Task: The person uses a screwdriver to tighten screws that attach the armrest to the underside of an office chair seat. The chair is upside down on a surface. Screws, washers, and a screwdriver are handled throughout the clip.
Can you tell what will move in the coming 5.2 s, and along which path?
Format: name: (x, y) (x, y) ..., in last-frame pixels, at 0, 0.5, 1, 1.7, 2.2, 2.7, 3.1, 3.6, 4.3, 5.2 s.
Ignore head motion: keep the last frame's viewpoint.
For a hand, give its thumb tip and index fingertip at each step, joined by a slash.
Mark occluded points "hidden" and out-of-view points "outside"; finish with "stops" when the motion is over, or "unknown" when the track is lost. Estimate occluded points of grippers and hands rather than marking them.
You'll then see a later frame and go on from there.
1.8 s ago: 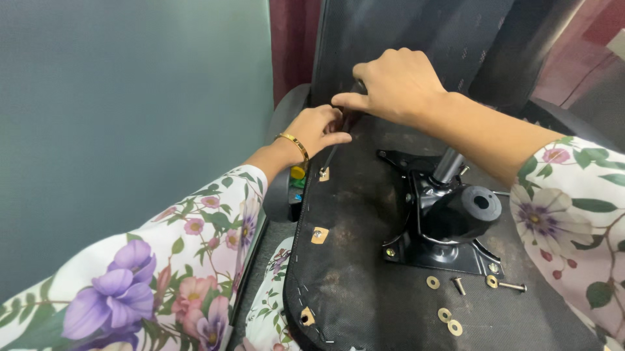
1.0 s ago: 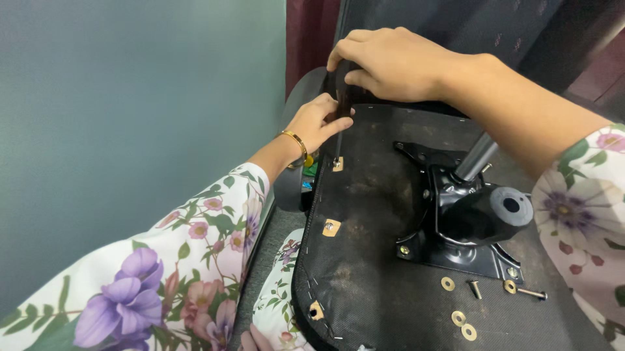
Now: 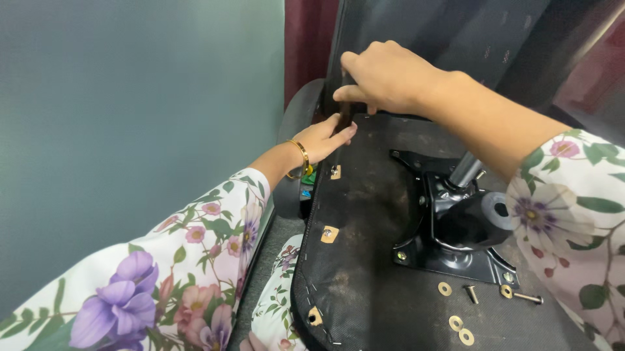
left hand: (357, 128)/(353, 126) (371, 106)/(359, 105) (353, 98)/(346, 110) (376, 92)/(368, 105) (378, 102)/(356, 94) (365, 101)/(356, 111) (364, 102)/(356, 107) (361, 102)/(355, 104) (361, 96)/(350, 105) (369, 84)/(362, 91)
right hand: (342, 96)/(356, 80) (332, 95)/(362, 76) (323, 93)/(342, 65) (350, 83)/(374, 63) (344, 96)/(371, 70) (332, 94)/(366, 72) (338, 95)/(361, 69) (325, 97)/(355, 65) (333, 85)/(339, 62) (341, 66)/(353, 59)

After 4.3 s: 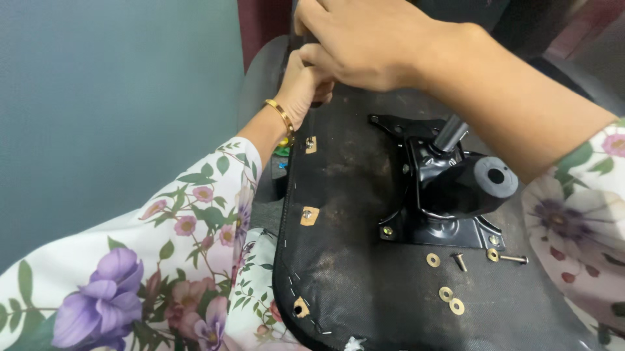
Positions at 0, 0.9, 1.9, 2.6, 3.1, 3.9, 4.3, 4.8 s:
black-handled screwdriver: (313, 83) (324, 78) (323, 73) (324, 74) (328, 77) (302, 84) (300, 75) (310, 73)
left hand: (339, 64)/(327, 75) (347, 49)/(339, 57) (355, 57)/(340, 62) (352, 65)/(340, 79) (354, 65)/(330, 56) (320, 64)/(314, 80) (318, 58)/(301, 59) (335, 65)/(330, 77)
right hand: (306, 51)/(312, 22) (315, 27)/(328, 17) (306, 41)/(326, 22) (303, 37)/(337, 27) (311, 54)/(337, 25) (281, 54)/(288, 18) (275, 58)/(283, 25) (288, 42)/(309, 10)

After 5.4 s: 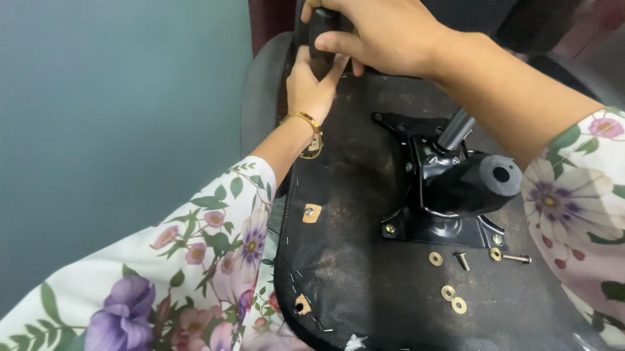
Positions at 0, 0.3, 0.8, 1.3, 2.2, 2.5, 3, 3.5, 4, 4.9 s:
black-handled screwdriver: (320, 70) (310, 74) (330, 64) (318, 73) (338, 84) (320, 83) (388, 124) (368, 161) (350, 159) (349, 133)
silver screw: (312, 144) (310, 141) (315, 141) (313, 141) (315, 148) (310, 152) (316, 152) (322, 153) stops
left hand: (343, 52)/(327, 64) (336, 70)/(317, 79) (359, 53)/(343, 45) (340, 59)/(330, 65) (362, 65)/(353, 70) (343, 70)/(334, 70) (361, 149)/(339, 117) (347, 165)/(304, 132) (313, 141)/(288, 140) (292, 132)/(284, 139)
right hand: (313, 43)/(305, 17) (299, 47)/(304, 14) (316, 32)/outside (310, 32)/outside (323, 44)/(348, 26) (321, 42)/(337, 20) (404, 105)/(430, 96) (400, 154)/(403, 156) (362, 168)/(362, 150) (353, 150)/(350, 135)

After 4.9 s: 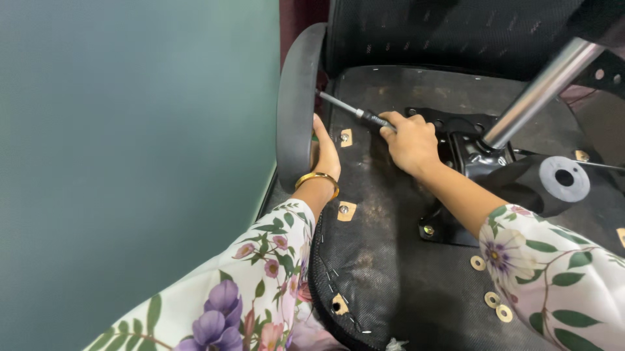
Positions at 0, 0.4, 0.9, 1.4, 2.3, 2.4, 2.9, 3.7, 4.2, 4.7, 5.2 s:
black-handled screwdriver: (371, 119) (363, 134) (401, 71) (394, 83) (386, 86) (382, 84) (376, 83) (359, 65) (356, 58) (362, 62) (348, 57)
left hand: (310, 118)/(301, 126) (315, 116)/(305, 129) (315, 114)/(317, 133) (319, 121)/(315, 134) (322, 125)/(311, 132) (323, 125)/(312, 133) (323, 125)/(316, 134) (325, 129)/(317, 135) (334, 137)/(318, 129) (382, 64)/(362, 59) (370, 73)/(353, 83)
right hand: (375, 137)/(371, 122) (373, 138)/(368, 123) (408, 79)/(427, 40) (397, 90)/(416, 46) (385, 97)/(397, 47) (382, 98)/(393, 49) (375, 94)/(384, 47) (354, 51)/(345, 14) (333, 20)/(360, 1) (368, 32)/outside (343, 27)/(365, 3)

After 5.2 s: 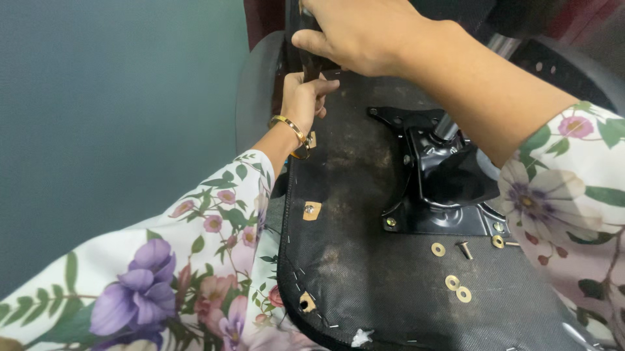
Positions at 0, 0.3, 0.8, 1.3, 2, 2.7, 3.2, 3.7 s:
black-handled screwdriver: (311, 68) (318, 59) (312, 66) (312, 78) (318, 65) (308, 75) (314, 55) (313, 75)
left hand: (334, 81)/(320, 91) (340, 49)/(317, 48) (330, 34)/(324, 57) (332, 62)/(321, 69) (331, 38)/(322, 50) (328, 60)/(323, 55) (342, 39)/(332, 45) (329, 49)/(322, 66)
right hand: (301, 43)/(320, 20) (292, 39)/(319, 22) (291, 35)/(320, 21) (288, 36)/(318, 17) (303, 39)/(329, 28) unknown

